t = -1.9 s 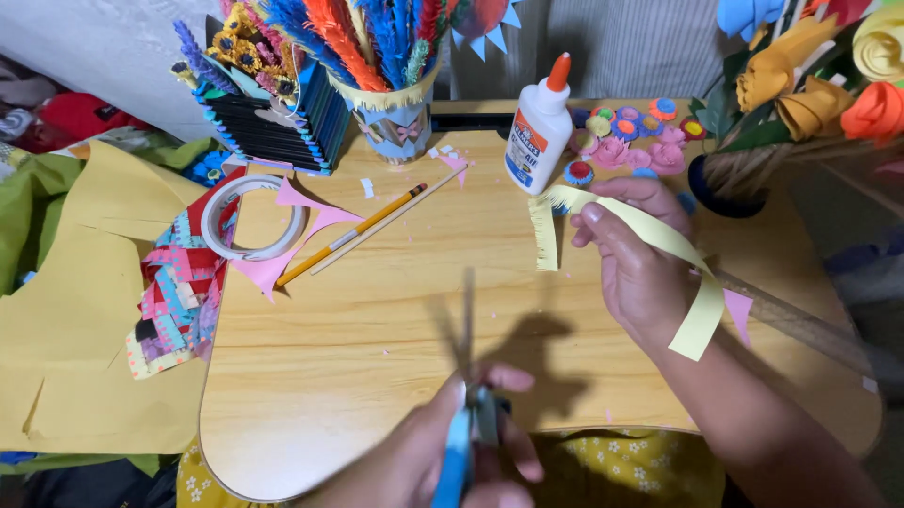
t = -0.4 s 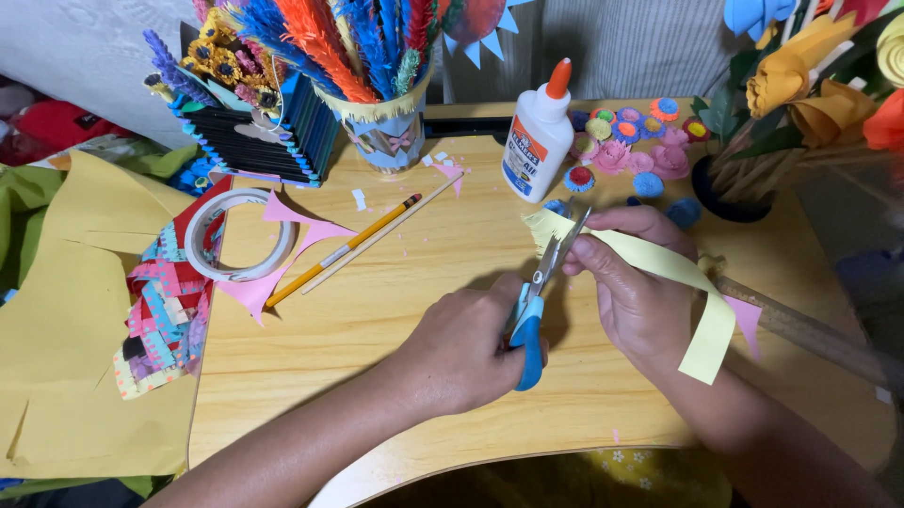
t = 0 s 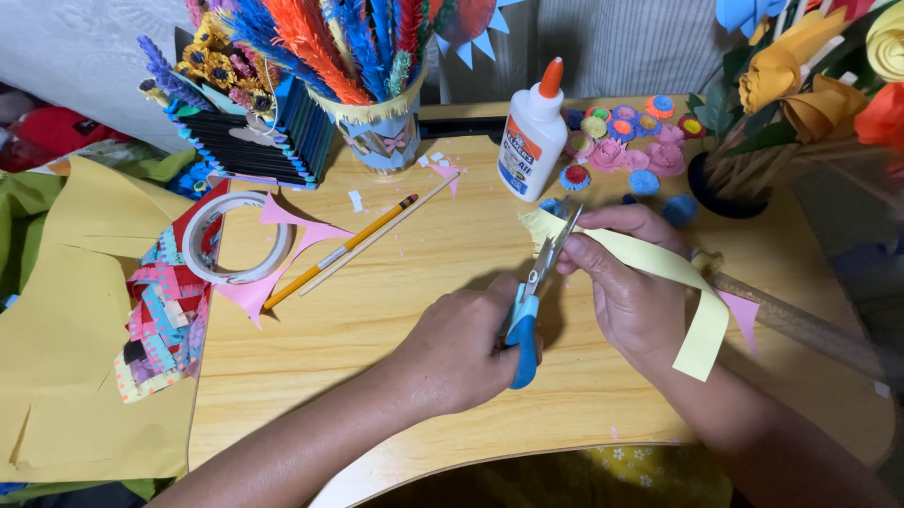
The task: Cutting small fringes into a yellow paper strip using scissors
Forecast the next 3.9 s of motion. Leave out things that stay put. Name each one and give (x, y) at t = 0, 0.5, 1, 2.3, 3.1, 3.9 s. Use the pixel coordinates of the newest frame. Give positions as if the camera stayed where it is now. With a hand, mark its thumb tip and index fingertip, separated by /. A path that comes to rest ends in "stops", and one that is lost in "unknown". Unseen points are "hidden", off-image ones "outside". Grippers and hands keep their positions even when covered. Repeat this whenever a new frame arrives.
yellow paper strip: (631, 251) (627, 252) (627, 253) (648, 269) (617, 249) (618, 248)

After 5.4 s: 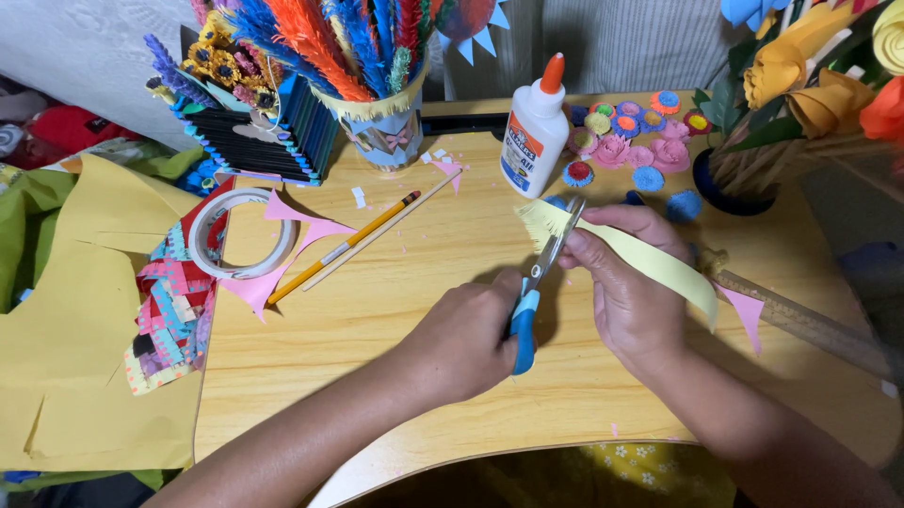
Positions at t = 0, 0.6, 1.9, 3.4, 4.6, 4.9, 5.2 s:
left hand: (515, 325)/(522, 314) (519, 334)/(519, 317) stops

